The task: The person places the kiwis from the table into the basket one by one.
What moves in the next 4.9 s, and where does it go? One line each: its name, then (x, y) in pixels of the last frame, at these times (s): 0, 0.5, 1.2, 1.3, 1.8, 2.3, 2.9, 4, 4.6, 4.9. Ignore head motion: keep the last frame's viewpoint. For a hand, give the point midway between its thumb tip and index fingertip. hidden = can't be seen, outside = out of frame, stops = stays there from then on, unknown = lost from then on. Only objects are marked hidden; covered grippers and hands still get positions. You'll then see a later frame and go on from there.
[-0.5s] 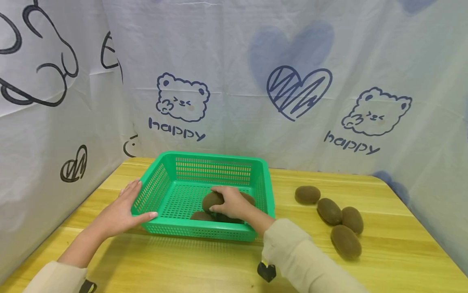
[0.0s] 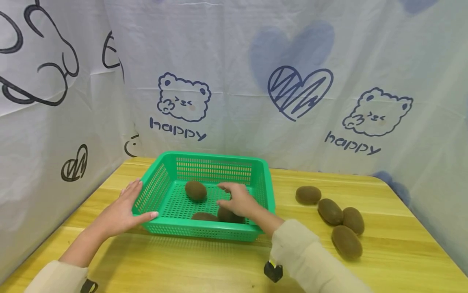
right hand: (216, 191) (234, 180) (256, 186) (257, 189) (271, 200) (287, 205) (306, 213) (334, 229) (337, 232) (337, 232)

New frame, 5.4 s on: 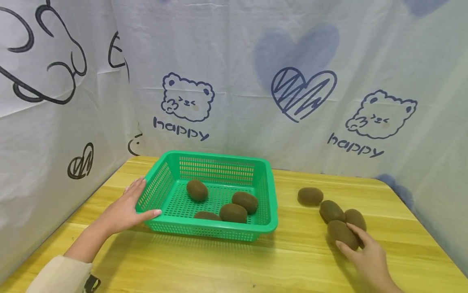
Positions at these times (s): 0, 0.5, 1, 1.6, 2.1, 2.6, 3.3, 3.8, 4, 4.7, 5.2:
brown kiwi: (342, 236) (330, 225) (315, 214) (292, 199) (275, 187) (248, 186) (218, 199) (215, 201) (212, 197) (226, 192) (226, 192)
right hand: (335, 228) (323, 218) (309, 209) (287, 194) (270, 183) (244, 182) (215, 194) (213, 194) (219, 188) (255, 176) (285, 178)

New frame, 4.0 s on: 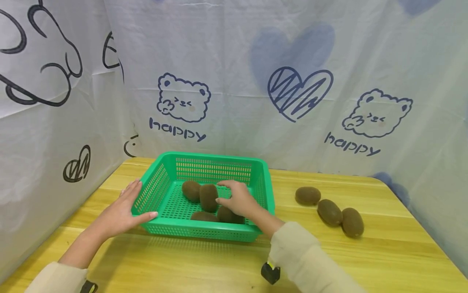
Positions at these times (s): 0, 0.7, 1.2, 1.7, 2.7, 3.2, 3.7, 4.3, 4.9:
brown kiwi: (209, 198) (223, 192) stops
brown kiwi: (329, 212) (329, 212) (329, 212) (327, 212) (324, 212) (320, 213) (319, 206) (312, 198) (288, 190)
right hand: (216, 189) (253, 177) (283, 178) (302, 189) (317, 204) (315, 207) (314, 201) (305, 191) (282, 185)

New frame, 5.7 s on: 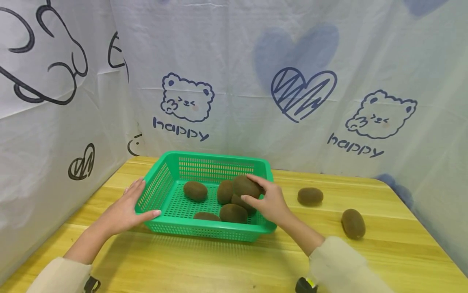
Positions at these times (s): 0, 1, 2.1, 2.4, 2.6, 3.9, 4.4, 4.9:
brown kiwi: (246, 188) (204, 202) (208, 204) stops
right hand: (242, 183) (202, 197) (228, 180) (242, 177) (255, 176) (302, 182) (303, 186) (302, 190)

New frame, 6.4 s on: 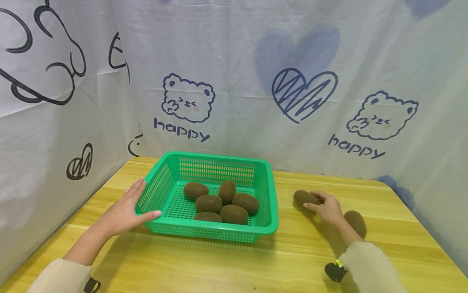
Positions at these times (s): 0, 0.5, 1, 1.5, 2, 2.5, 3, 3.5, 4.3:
brown kiwi: (306, 201) (308, 195) (307, 188) (296, 183) (276, 182) (250, 186) (224, 190) (197, 201) (183, 213)
right hand: (302, 195) (304, 189) (304, 182) (294, 178) (274, 178) (249, 183) (224, 186) (197, 196) (185, 204)

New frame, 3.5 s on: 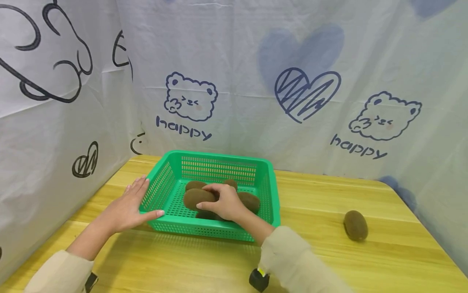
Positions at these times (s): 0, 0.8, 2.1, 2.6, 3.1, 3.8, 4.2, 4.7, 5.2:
brown kiwi: (199, 199) (184, 211) (187, 207) stops
right hand: (199, 195) (187, 202) (243, 185) (274, 192) (295, 196) (330, 203) (346, 208) (361, 211) (355, 214)

